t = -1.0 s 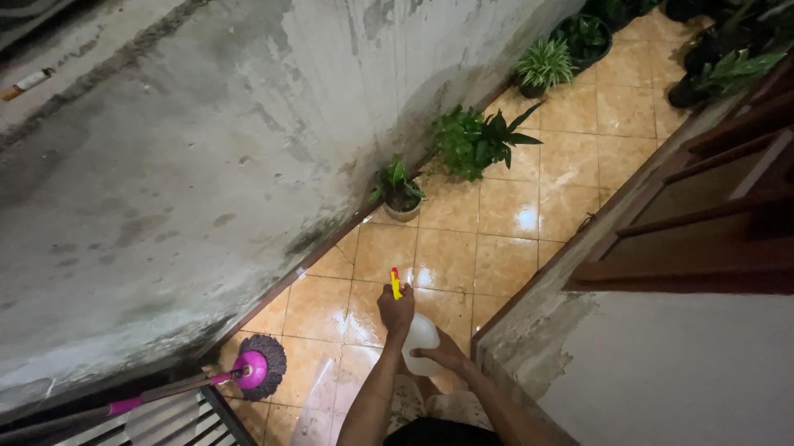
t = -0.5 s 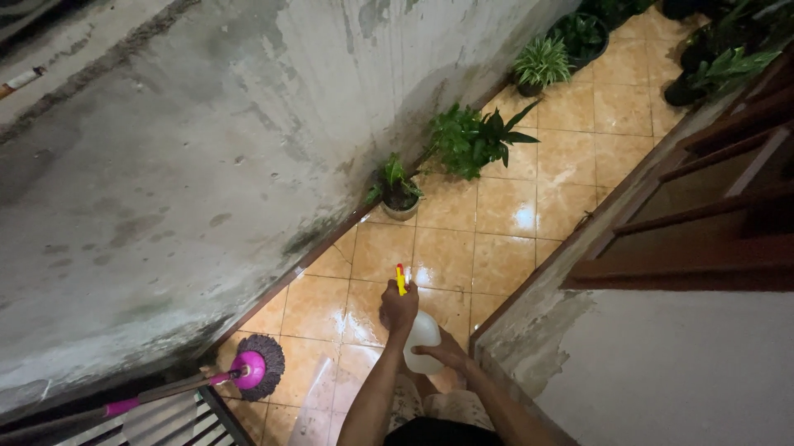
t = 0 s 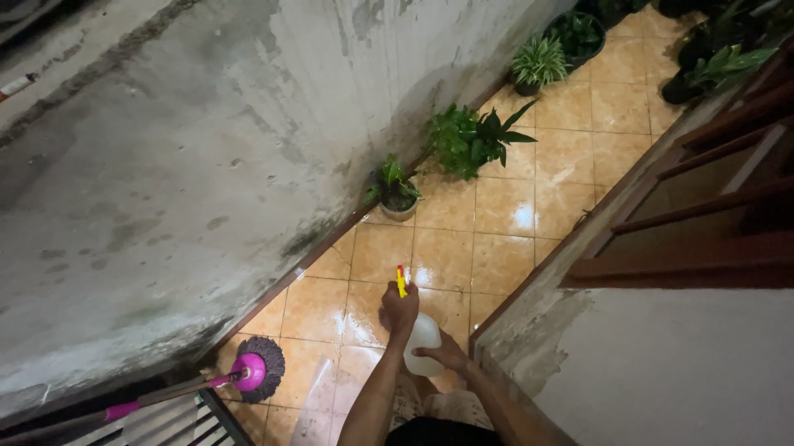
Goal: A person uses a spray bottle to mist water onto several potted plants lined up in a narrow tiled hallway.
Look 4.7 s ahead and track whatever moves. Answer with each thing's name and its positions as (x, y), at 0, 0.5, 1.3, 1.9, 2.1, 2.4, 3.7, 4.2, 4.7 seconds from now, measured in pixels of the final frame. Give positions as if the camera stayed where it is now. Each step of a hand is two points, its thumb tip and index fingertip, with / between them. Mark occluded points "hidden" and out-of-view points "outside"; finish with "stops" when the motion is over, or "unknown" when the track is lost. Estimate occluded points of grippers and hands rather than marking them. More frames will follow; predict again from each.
white spray bottle with yellow nozzle: (421, 332) (423, 332) (425, 332) (425, 333) (426, 333) (427, 335) (416, 299) (405, 282) (400, 267)
left hand: (409, 285)/(404, 291) (415, 282)/(408, 288) (415, 280)/(410, 291) (416, 283)/(410, 292) (420, 286)/(414, 290) (419, 285)/(413, 295) (412, 252)/(405, 256) (404, 237)/(395, 241) (405, 227)/(396, 229)
right hand: (414, 352)/(421, 328) (414, 351)/(421, 327) (416, 350)/(422, 328) (416, 351)/(421, 332) (416, 352)/(424, 332) (417, 352)/(425, 331) (409, 313)/(416, 298) (396, 292)/(408, 277) (391, 278)/(405, 267)

